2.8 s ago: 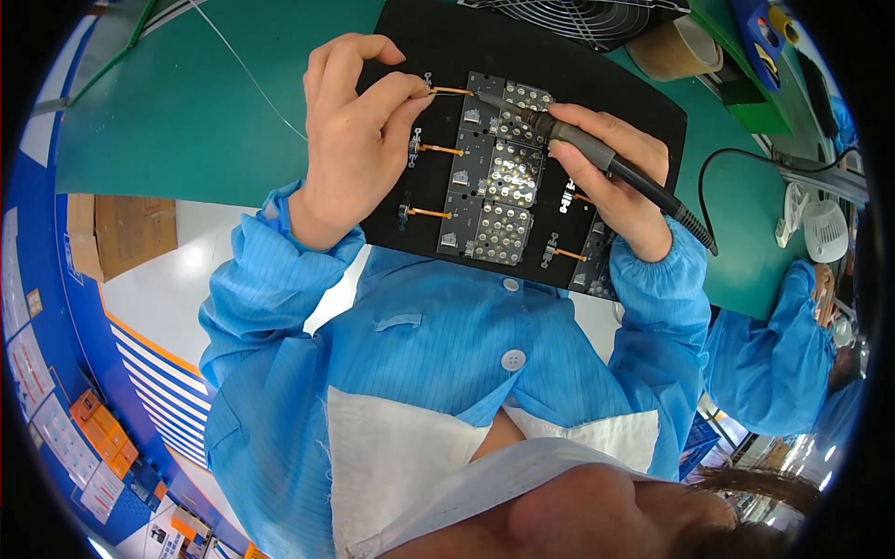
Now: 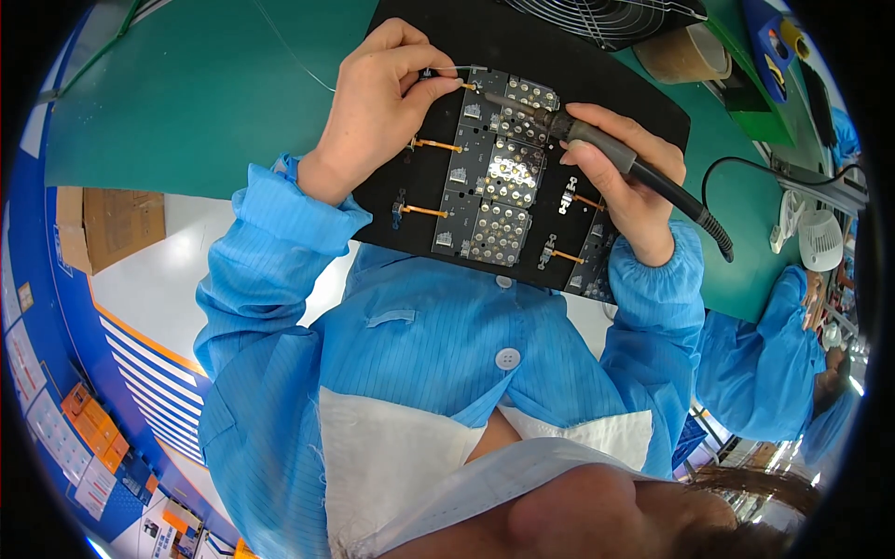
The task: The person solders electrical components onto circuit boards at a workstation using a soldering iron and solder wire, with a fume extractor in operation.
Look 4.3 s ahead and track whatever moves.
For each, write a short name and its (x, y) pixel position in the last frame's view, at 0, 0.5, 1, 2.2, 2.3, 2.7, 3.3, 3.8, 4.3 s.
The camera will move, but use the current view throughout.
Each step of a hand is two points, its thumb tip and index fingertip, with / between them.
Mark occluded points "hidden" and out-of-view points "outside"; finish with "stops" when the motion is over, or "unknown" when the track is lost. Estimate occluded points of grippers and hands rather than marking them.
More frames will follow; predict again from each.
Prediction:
soldering iron: (604, 144) (762, 195) (649, 230) (577, 232) (572, 232) (568, 232) (573, 233) (576, 228) (579, 225)
solder wire: (305, 70) (217, 65) (234, 109) (283, 114) (283, 114) (276, 105) stops
left hand: (447, 82)/(444, 66) (373, 95)/(365, 94) (388, 147)/(381, 144) (428, 139)/(423, 135) (427, 139)/(422, 132) (436, 142)/(434, 127) stops
right hand: (563, 152)/(568, 109) (746, 173)/(761, 151) (610, 218)/(630, 176) unknown

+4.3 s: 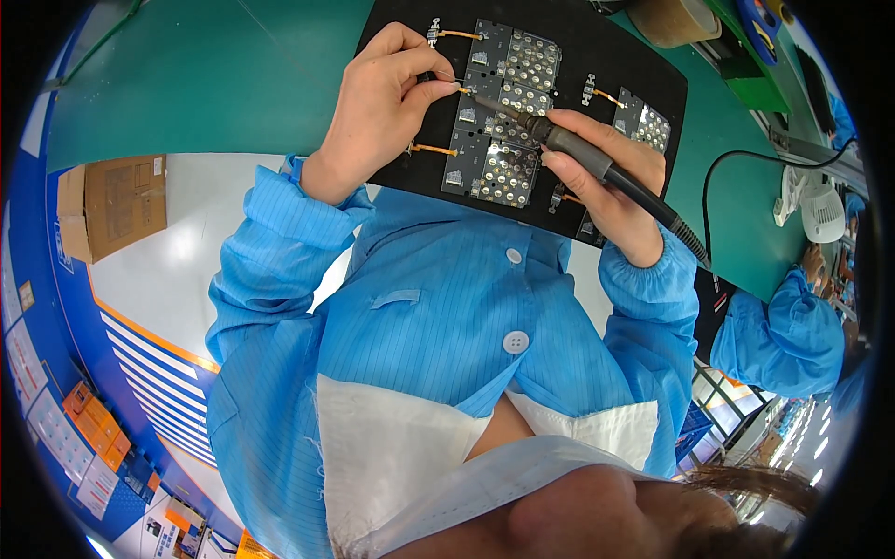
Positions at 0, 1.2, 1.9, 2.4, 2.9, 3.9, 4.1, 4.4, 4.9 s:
soldering iron: (587, 157) (674, 151) (585, 191) (583, 227) (563, 232) (564, 227) (564, 230) (566, 224) (568, 224)
solder wire: (287, 49) (285, 24) (230, 56) (206, 93) (254, 104) (429, 139) (436, 134) stops
left hand: (445, 84)/(444, 76) (462, 126)/(461, 123) (456, 192)/(476, 186) (348, 150)/(347, 141) (387, 161)/(388, 150) (426, 153)/(424, 136) (432, 150)/(428, 137) stops
right hand: (542, 164)/(552, 114) (644, 122)/(666, 77) (540, 197)/(544, 130) (542, 243)/(561, 176) (530, 222)/(531, 186) stops

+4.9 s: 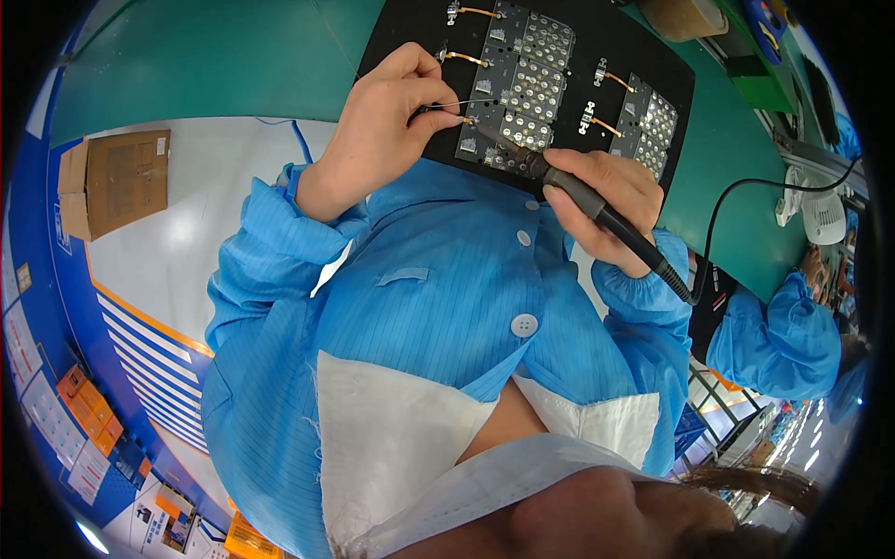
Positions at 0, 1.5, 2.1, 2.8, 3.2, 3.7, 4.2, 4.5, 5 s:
soldering iron: (582, 194) (750, 123) (697, 149) (718, 161) (707, 162) stops
solder wire: (454, 103) outside outside outside outside outside outside outside outside
left hand: (448, 118)/(448, 107) (471, 58)/(466, 53) (622, 137)/(636, 136) (577, 62)/(586, 56) (587, 72)/(591, 65) (588, 67)/(595, 63) (600, 68)/(603, 62) (604, 77)/(612, 63) (598, 77)/(602, 63)
right hand: (550, 190)/(551, 152) (737, 88)/(755, 71) (658, 151)/(680, 106) (691, 155)/(707, 123) (686, 148)/(692, 129) stops

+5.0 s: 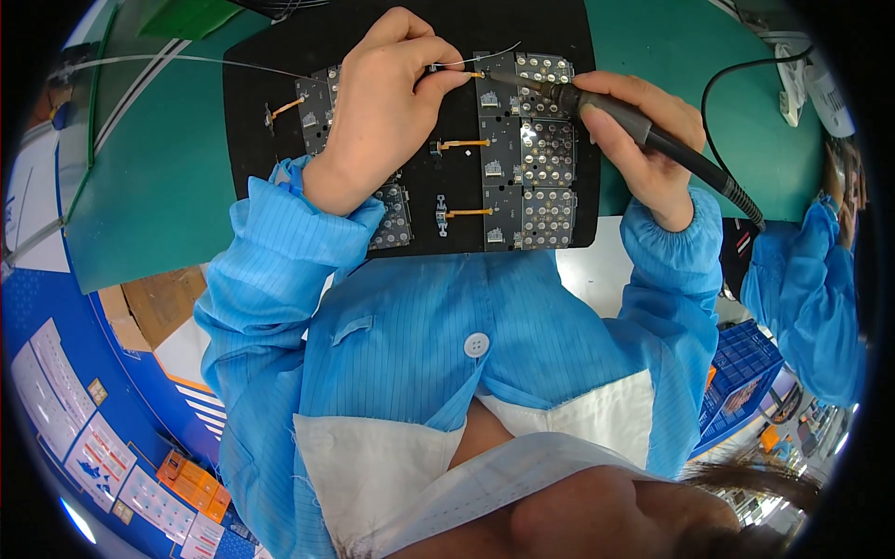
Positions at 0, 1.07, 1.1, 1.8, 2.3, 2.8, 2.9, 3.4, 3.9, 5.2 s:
soldering iron: (624, 117) (626, 123) (628, 122) (639, 109) (631, 105) (666, 95) (690, 71) (703, 60) (632, 201) (628, 197)
solder wire: (255, 64) (259, 69) (259, 66) (260, 57) (260, 59) (262, 60) (262, 60) (217, 116) (235, 146) (251, 92)
left hand: (456, 76)/(451, 59) (454, 77)/(449, 60) (454, 77)/(449, 60) (457, 77)/(452, 63) (456, 75)/(451, 61) (457, 75)/(452, 61) (453, 72)/(449, 57) (396, 121)/(393, 115) (420, 170)/(420, 165) (462, 138)/(457, 127)
right hand: (583, 114)/(581, 80) (584, 117)/(583, 87) (586, 117)/(584, 88) (596, 106)/(585, 79) (592, 101)/(581, 76) (636, 84)/(625, 54) (668, 56)/(653, 18) outside (595, 197)/(596, 159) (592, 196)/(593, 158)

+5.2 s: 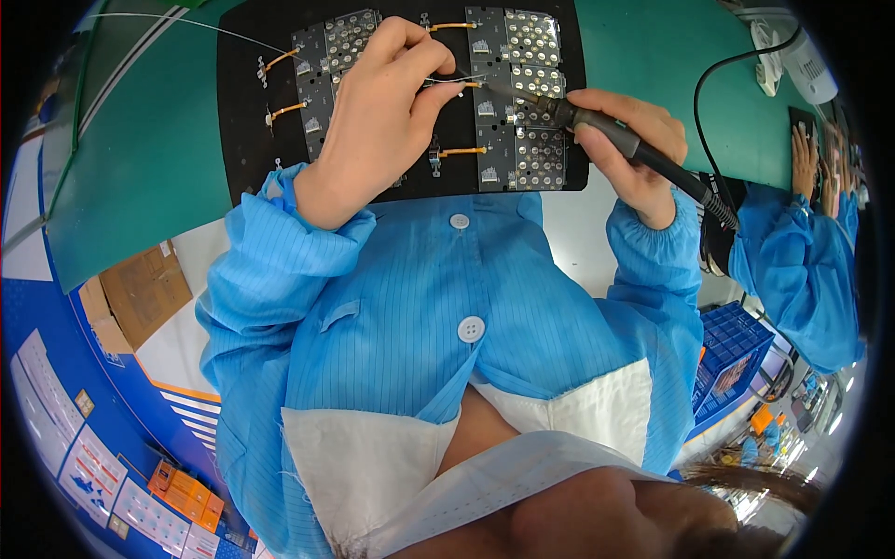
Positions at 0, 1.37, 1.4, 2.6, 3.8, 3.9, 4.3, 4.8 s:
soldering iron: (613, 131) (617, 132) (616, 131) (619, 129) (657, 89) (646, 151) (605, 210) (604, 209)
solder wire: (245, 39) (265, 39) (265, 39) hidden (222, 100) (232, 96) (242, 105) (256, 84)
right hand: (577, 132)/(576, 96) (580, 132)/(579, 98) (580, 132)/(579, 97) (579, 129)/(578, 99) (606, 69)/(618, 34) (594, 137)/(605, 96) (566, 209)/(573, 174) (565, 204)/(573, 171)

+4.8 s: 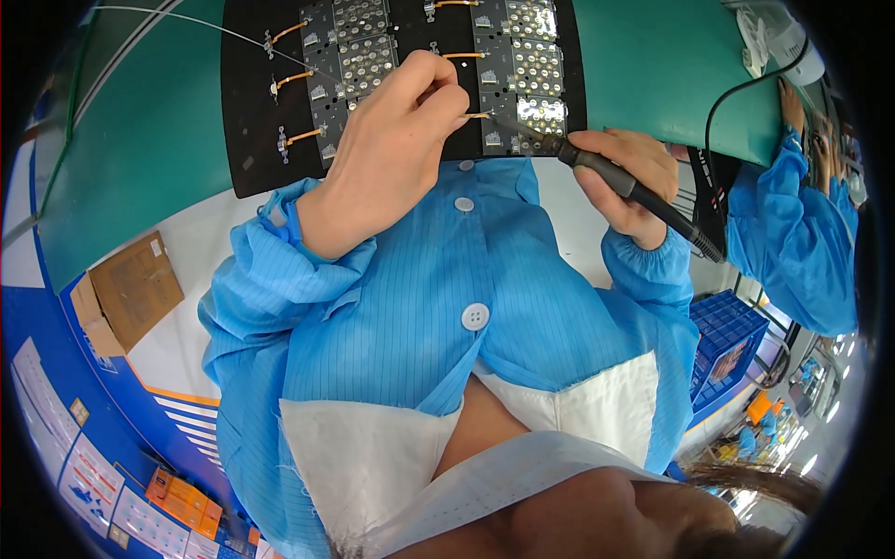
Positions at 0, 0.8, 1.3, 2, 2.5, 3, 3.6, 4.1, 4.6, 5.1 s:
soldering iron: (608, 172) (606, 174) (608, 175) (612, 184) (611, 184) (609, 184) (667, 123) outside (597, 117) (573, 146)
solder wire: (266, 49) (286, 34) (283, 42) (287, 52) (286, 55) (257, 68) (219, 88) (253, 112) hidden hidden
black tray with circuit boards: (408, 52) (408, 52) (408, 52) (408, 52) (408, 52) (408, 52) (408, 52) (408, 52) (408, 52) (386, 65)
left hand: (448, 117)/(450, 113) (446, 125)/(467, 113) (465, 130)/(465, 114) stops
right hand: (570, 168)/(576, 136) (570, 173)/(574, 140) (572, 173)/(575, 139) (576, 182)/(578, 148) (576, 182)/(578, 149) (575, 182)/(575, 149) (625, 105)/(638, 71) outside (580, 97)/(588, 75) (555, 113)/(560, 87)

